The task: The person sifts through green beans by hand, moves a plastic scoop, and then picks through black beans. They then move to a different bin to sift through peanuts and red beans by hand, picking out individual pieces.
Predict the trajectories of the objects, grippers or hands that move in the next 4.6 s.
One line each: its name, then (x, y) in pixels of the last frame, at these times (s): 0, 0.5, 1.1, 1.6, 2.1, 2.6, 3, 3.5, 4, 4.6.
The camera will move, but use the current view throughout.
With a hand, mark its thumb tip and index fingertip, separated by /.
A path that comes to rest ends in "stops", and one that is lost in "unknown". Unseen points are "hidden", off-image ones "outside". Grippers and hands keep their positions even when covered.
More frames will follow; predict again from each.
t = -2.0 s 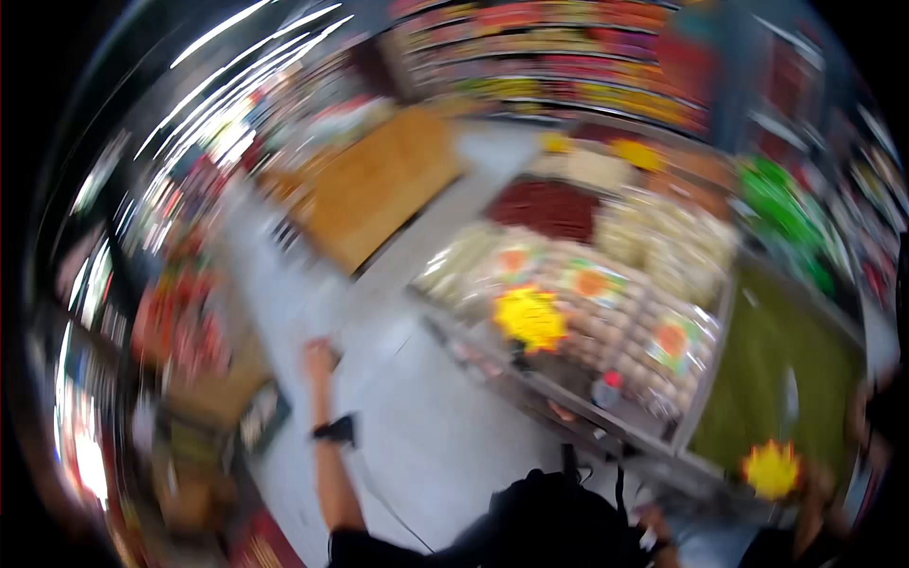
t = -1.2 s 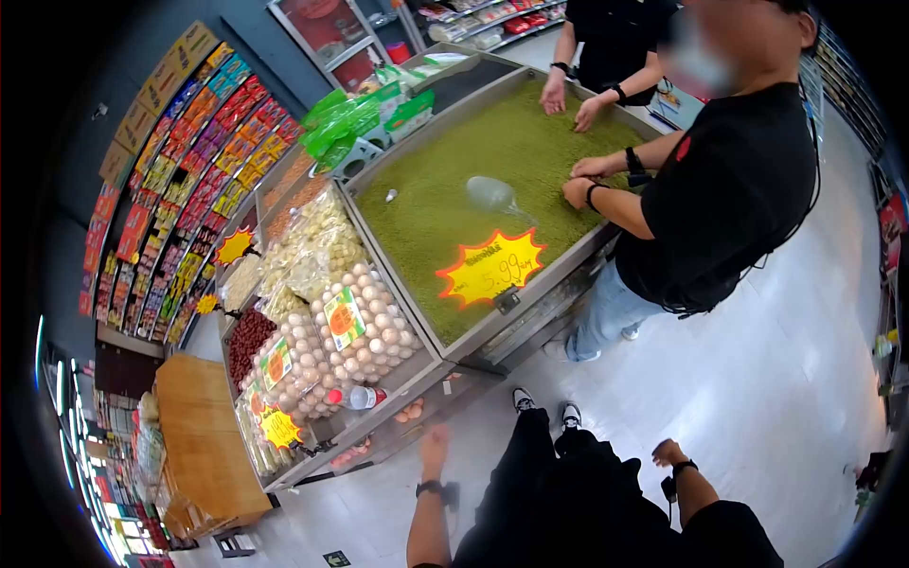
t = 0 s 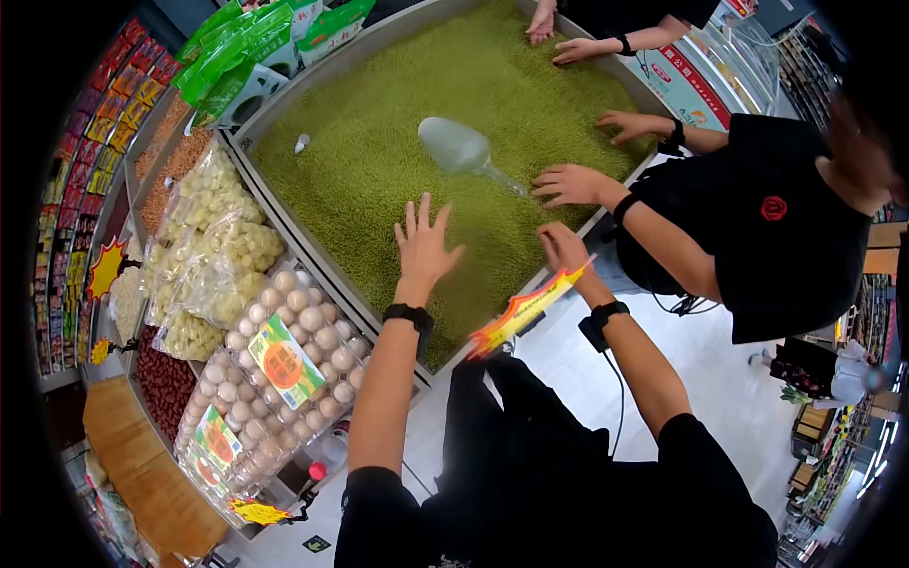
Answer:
translucent plastic scoop: (460, 149) (460, 149) (460, 149) (460, 149) (460, 149) (460, 149) (460, 149) (476, 126) (474, 131) (503, 121)
left hand: (459, 245)/(446, 200) (440, 278)/(432, 247) (436, 279)/(433, 275) (437, 293)/(432, 289) (440, 295)/(436, 293) (438, 291)/(430, 291) (436, 285)/(429, 287) (415, 277)/(413, 280) (428, 281)/(422, 284) (428, 281)/(421, 285)
right hand: (541, 234)/(540, 227) (523, 227)/(532, 213) (533, 218)/(532, 216) (531, 218)/(532, 216) (535, 219)/(535, 217) (532, 216)/(535, 213) (538, 222)/(538, 213) (507, 161)/(513, 147) (500, 156)/(511, 147) (518, 165)/(514, 160)

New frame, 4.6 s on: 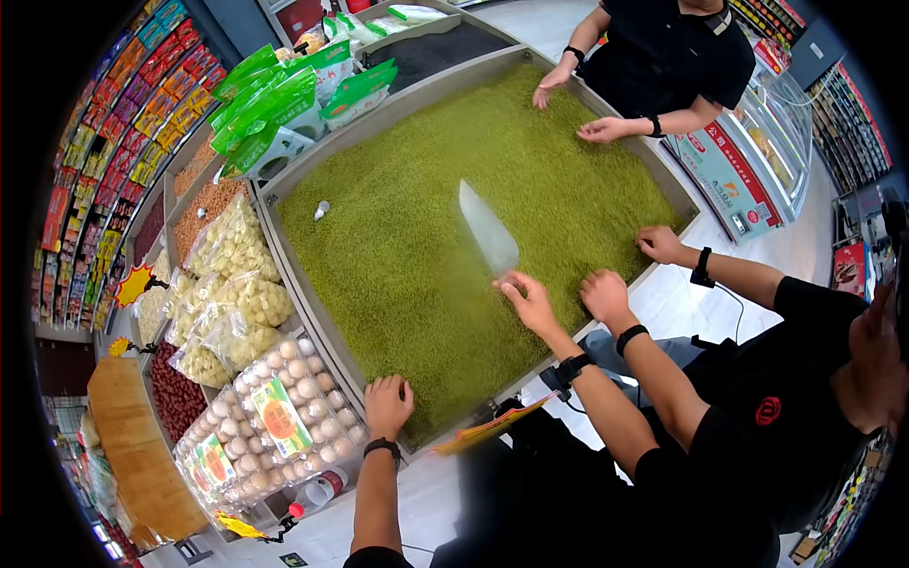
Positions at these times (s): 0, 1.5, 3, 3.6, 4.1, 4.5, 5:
translucent plastic scoop: (491, 234) (575, 140) stops
right hand: (500, 283)/(500, 275) (516, 239)/(508, 236) (510, 323)/(520, 320) (515, 327)/(518, 321) stops

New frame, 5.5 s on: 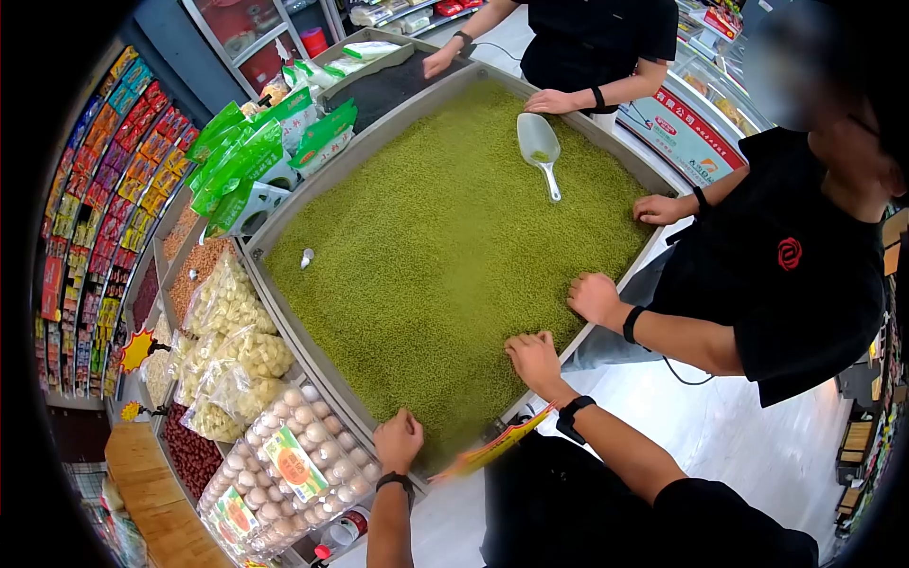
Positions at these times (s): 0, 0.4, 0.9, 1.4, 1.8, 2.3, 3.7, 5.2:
right hand: (514, 350)/(508, 346) (512, 348)/(510, 345) (513, 350)/(510, 345) (515, 351)/(512, 347) (516, 352)/(512, 345) (510, 348)/(513, 344) (517, 353)/(506, 339) (521, 337)/(528, 314)

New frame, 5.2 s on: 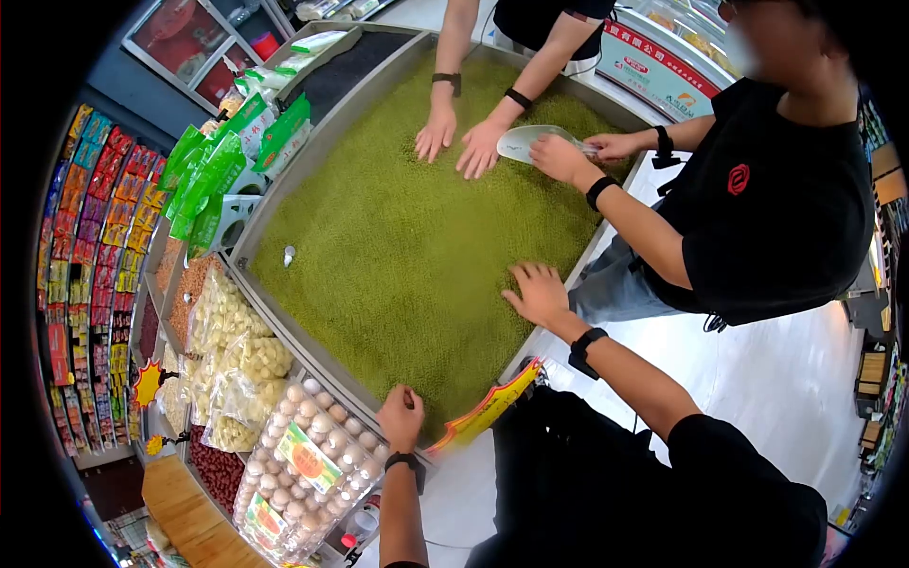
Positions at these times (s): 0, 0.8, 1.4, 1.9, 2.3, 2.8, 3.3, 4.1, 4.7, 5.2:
right hand: (506, 295)/(510, 270) (508, 282)/(522, 274) (519, 276)/(522, 274) (524, 277)/(520, 271) (521, 277)/(522, 274) (522, 279)/(524, 276) (523, 278)/(524, 276) (509, 279)/(523, 269) (523, 276)/(521, 271) (517, 278)/(520, 273)

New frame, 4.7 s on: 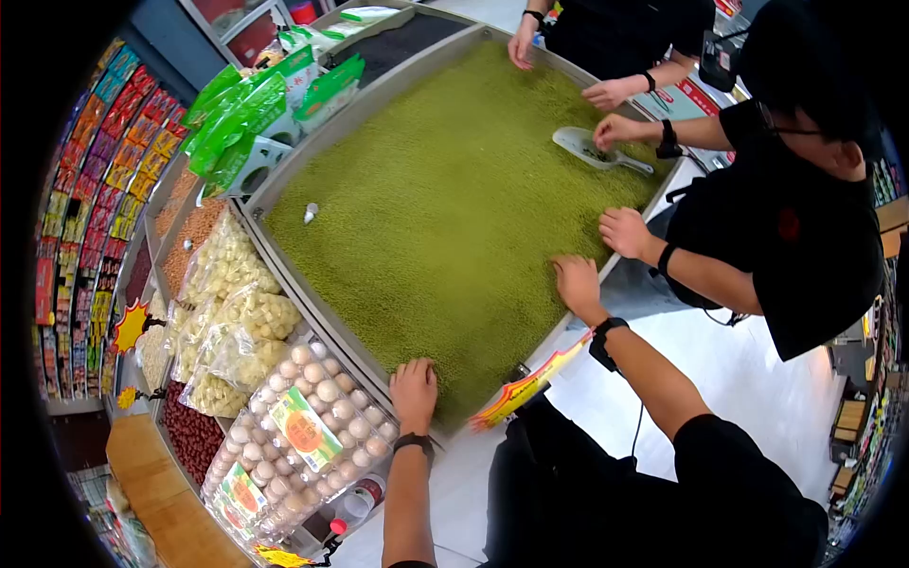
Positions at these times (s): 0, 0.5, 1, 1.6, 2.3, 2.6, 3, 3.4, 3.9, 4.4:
left hand: (430, 367)/(429, 363) (434, 363)/(430, 365) (431, 365)/(426, 366) (423, 365)/(418, 368) (425, 369)/(420, 374) (428, 384)/(423, 389) (430, 381)/(426, 385) (430, 379)/(426, 385) (426, 378)/(423, 385) (432, 395)/(429, 397)
right hand: (557, 265)/(555, 261) (551, 266)/(554, 261) (549, 269)/(550, 263) (541, 273)/(546, 267) (548, 275)/(542, 267) (539, 282)/(538, 266) (544, 172)/(570, 174) (452, 199)/(472, 200) (556, 259)/(559, 257) (559, 258)/(573, 262)

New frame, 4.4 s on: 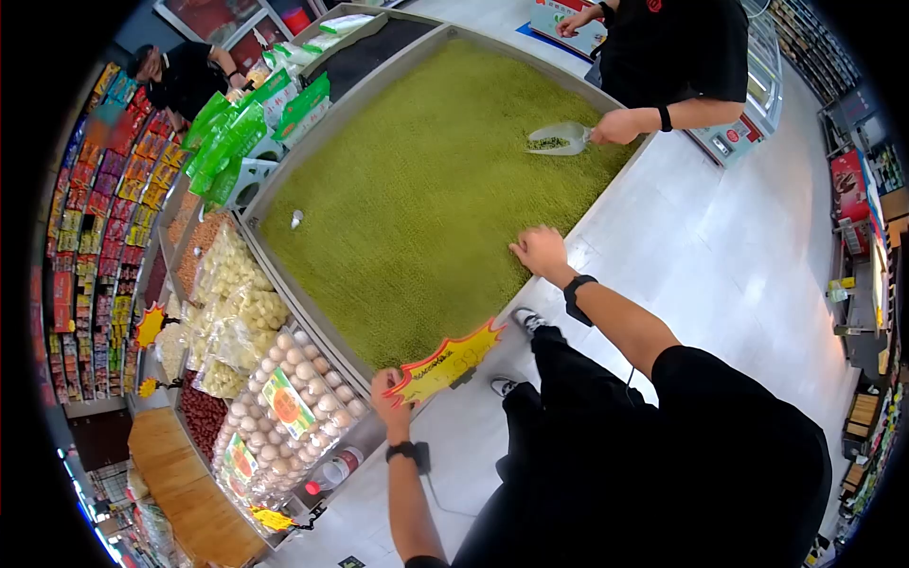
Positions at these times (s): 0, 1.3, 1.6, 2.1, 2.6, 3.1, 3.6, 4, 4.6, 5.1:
left hand: (399, 373)/(396, 375) (504, 260)/(503, 254) (483, 261)/(471, 259) (474, 266)/(449, 279) (472, 270)/(455, 275) (473, 268)/(455, 273) (479, 267)/(463, 268) (479, 271)/(466, 274) (478, 271)/(476, 273) (476, 277)/(466, 277)
right hand: (512, 244)/(528, 247) (574, 187)/(589, 193) (574, 187)/(587, 194) (570, 164)/(572, 164) (529, 101)/(527, 105) (526, 78)/(529, 75) (512, 179)/(491, 159) (525, 143)/(512, 124) (591, 149)/(595, 149) (596, 147)/(601, 148)

